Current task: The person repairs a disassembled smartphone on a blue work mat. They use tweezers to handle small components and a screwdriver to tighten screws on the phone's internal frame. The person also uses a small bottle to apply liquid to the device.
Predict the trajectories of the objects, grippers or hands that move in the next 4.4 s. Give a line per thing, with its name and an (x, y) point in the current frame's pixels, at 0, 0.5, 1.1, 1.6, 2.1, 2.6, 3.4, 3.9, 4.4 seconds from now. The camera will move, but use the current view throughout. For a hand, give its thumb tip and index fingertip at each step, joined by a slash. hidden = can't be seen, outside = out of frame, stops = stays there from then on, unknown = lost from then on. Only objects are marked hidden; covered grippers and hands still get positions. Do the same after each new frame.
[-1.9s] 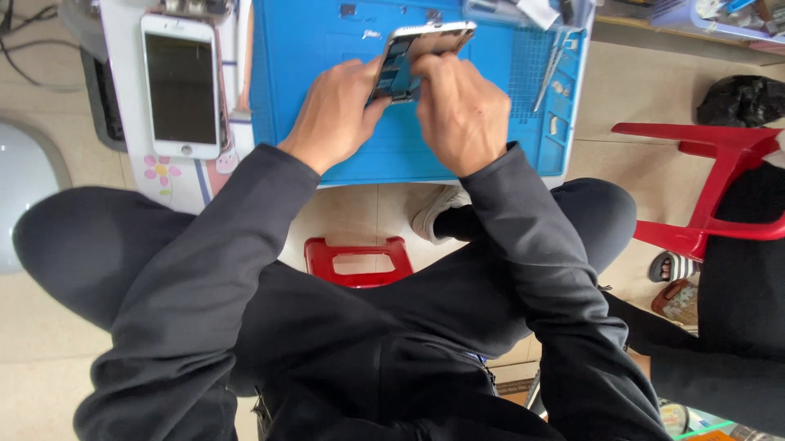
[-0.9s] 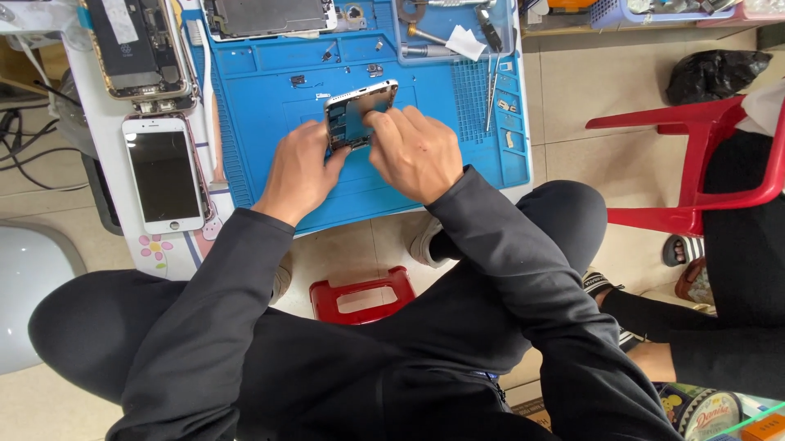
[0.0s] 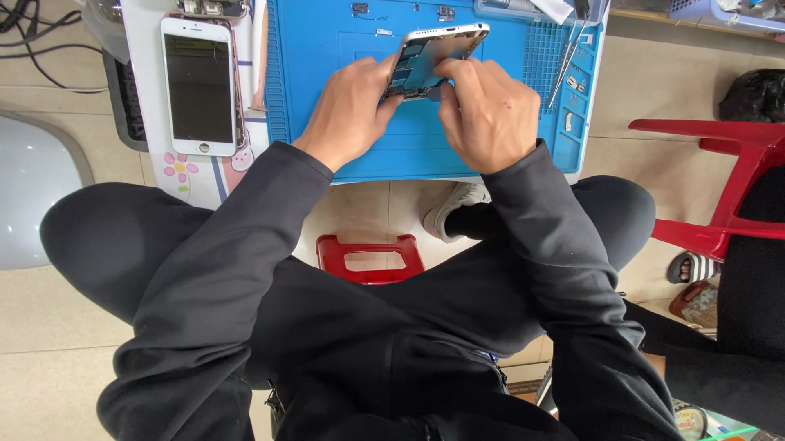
curved metal tweezers: (563, 67) (563, 67) (563, 67) (563, 67) (563, 67) (563, 67) (575, 111) (569, 97) (527, 103)
small silver screwdriver: (446, 82) (451, 91) (473, 100) (590, 5) outside outside stops
left hand: (399, 98)/(415, 57) (400, 98)/(415, 56) (399, 99)/(415, 57) (400, 99)/(415, 63) (400, 99)/(411, 72) (401, 95)/(407, 71) (402, 89)/(387, 99) (404, 89)/(391, 99) (403, 90)/(407, 80)
right hand: (449, 82)/(442, 76) (443, 92)/(445, 84) (466, 94)/(478, 95) (574, 2)/outside outside (571, 74)/(581, 62) (549, 115)/(555, 96) (552, 104)/(552, 95) (497, 101)/(498, 102)

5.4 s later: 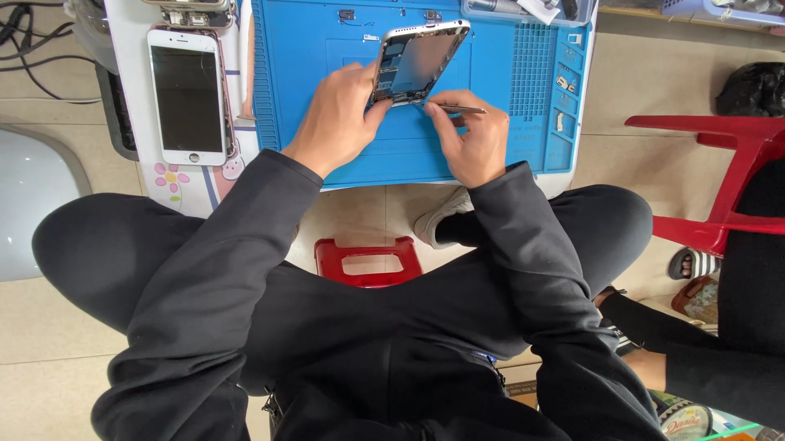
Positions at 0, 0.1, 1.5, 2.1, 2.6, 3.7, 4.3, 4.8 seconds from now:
opened phone housing: (417, 64) (416, 64) (416, 63) (416, 62) (415, 64) (415, 69) (345, 16) (303, 17)
curved metal tweezers: (451, 108) (451, 109) (457, 111) (457, 114) (456, 110) (456, 115) (468, 104) (452, 114)
left hand: (389, 103)/(403, 72) (389, 103)/(402, 72) (391, 103)/(400, 72) (391, 102)/(400, 71) (392, 103)/(401, 74) (393, 96)/(392, 93) (365, 79)/(358, 69) (336, 64)/(302, 95)
right hand: (433, 109)/(429, 101) (433, 109)/(429, 101) (437, 113)/(430, 119) (434, 117)/(428, 113) (433, 115)/(428, 113) (435, 112)/(432, 114) (444, 103)/(441, 109) (432, 118)/(430, 113)

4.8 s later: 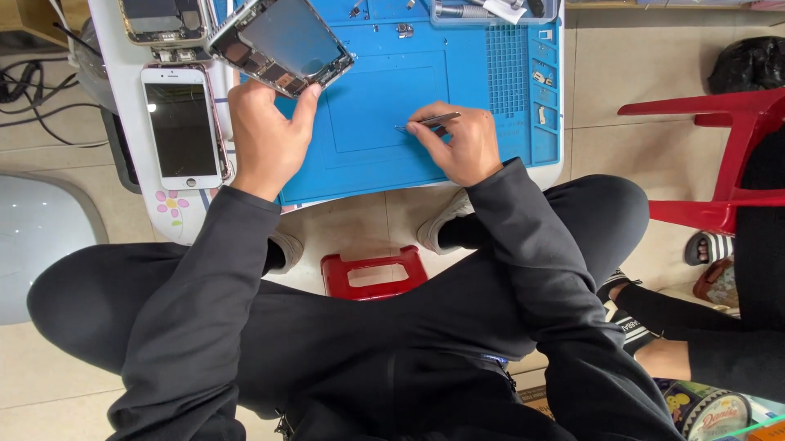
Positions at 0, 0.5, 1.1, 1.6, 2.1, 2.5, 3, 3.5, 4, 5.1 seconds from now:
opened phone housing: (281, 45) (285, 42) (329, 133) (353, 121) stops
curved metal tweezers: (430, 120) (433, 118) (483, 86) (486, 85) (471, 105) (445, 126) (441, 132) (436, 136) (436, 133) (360, 58)
left hand: (315, 85)/(285, 117) (325, 88)/(313, 77) (377, 151)/(367, 144) (390, 146)/(402, 150) (394, 138)/(394, 124) (395, 134)/(398, 130) (394, 132)/(395, 130) (385, 129)/(388, 125) (383, 130)/(388, 126) (363, 158)/(367, 144)
right hand: (412, 125)/(410, 121) (413, 124)/(410, 120) (464, 82)/(458, 87) (465, 84)/(460, 89) (438, 104)/(434, 109) (416, 124)/(413, 127) (412, 128)/(409, 131) (403, 130)/(399, 130) (406, 127)/(400, 125) (338, 53)/(331, 64)

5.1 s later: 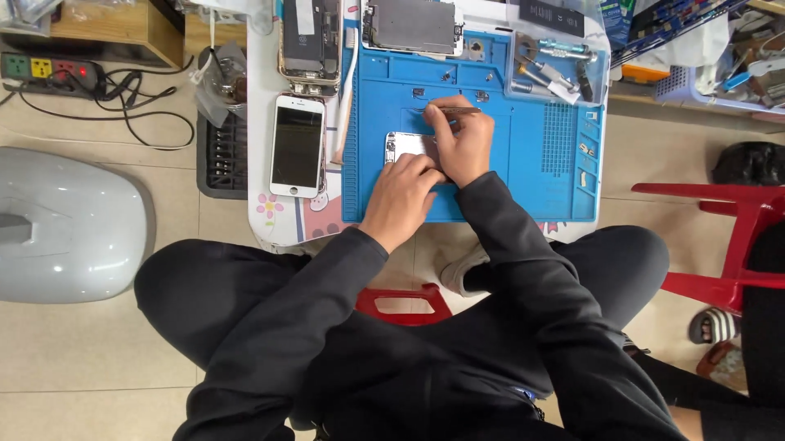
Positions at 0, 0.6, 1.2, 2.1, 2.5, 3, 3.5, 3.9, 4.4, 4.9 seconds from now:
opened phone housing: (420, 148) (420, 148) (420, 148) (420, 148) (420, 148) (420, 148) (420, 148) (420, 148) (420, 148) (430, 169)
curved metal tweezers: (454, 110) (437, 106) (567, 146) (582, 164) (627, 139) stops
silver screwdriver with round cap: (565, 54) (565, 54) (565, 54) (565, 54) (565, 54) (562, 60) (610, 76) (528, 145) (518, 134) (511, 136)
left hand: (433, 191)/(439, 179) (432, 189)/(435, 184) (447, 187)/(450, 166) (455, 188)/(466, 151) (467, 187)/(464, 141) (464, 185)/(469, 142) (463, 185)/(467, 147) (457, 189)/(462, 157) stops
right hand: (436, 104)/(426, 112) (428, 106)/(423, 110) (527, 145)/(529, 139) (520, 182)/(525, 156) (583, 109)/(568, 101) (573, 59)/(575, 51) (603, 73)/(608, 67) (525, 140)/(520, 143) (507, 135)/(512, 147) (501, 134)/(497, 142)

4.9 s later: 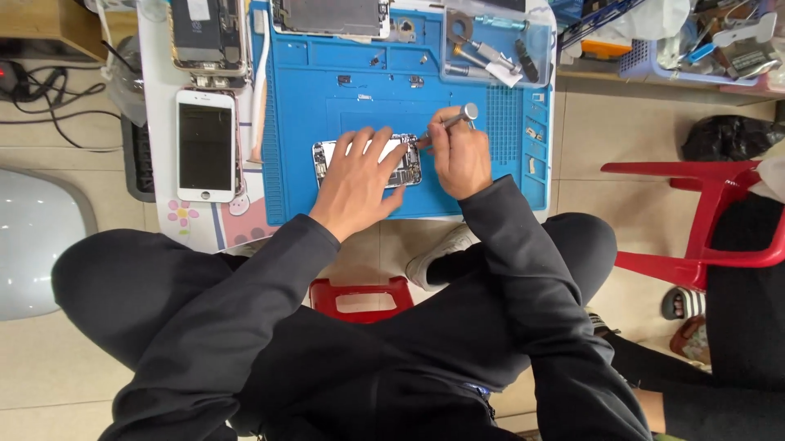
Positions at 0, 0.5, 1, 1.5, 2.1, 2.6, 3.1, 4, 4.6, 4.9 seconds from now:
silver screwdriver with round cap: (449, 123) (442, 126) (441, 130) (431, 132) (423, 125) (430, 126) (426, 124) (425, 129) (430, 127) (448, 121)
right hand: (434, 122)/(433, 130) (425, 128)/(426, 135) (423, 130)/(425, 136) (416, 134)/(429, 112) (419, 136)/(419, 106) (426, 132)/(423, 108) (430, 129)/(421, 108) (423, 129)/(425, 109) (425, 136)/(438, 102) (439, 131)/(471, 92)

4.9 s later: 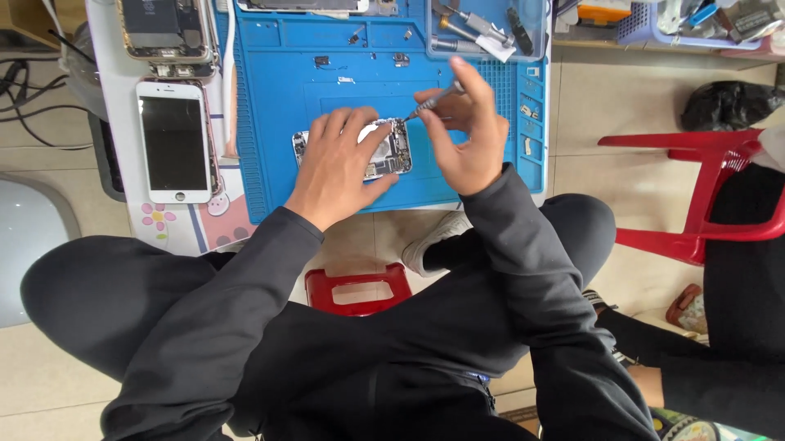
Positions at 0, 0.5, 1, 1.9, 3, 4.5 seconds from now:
curved metal tweezers: (481, 106) (481, 106) (481, 106) (481, 106) (467, 106) (343, 75)
silver screwdriver with round cap: (433, 102) (455, 85) (538, 16) (496, 17) stops
left hand: (396, 172)/(385, 124) (391, 138)/(387, 131) (388, 128)/(382, 130) (379, 129)/(374, 132) (375, 150)/(370, 151) (371, 131)/(360, 127)
right hand: (424, 112)/(457, 67) (435, 103)/(484, 47) (519, 1)/(550, 18) (497, 66)/(497, 58) (487, 123)/(488, 114) (406, 124)/(400, 120)

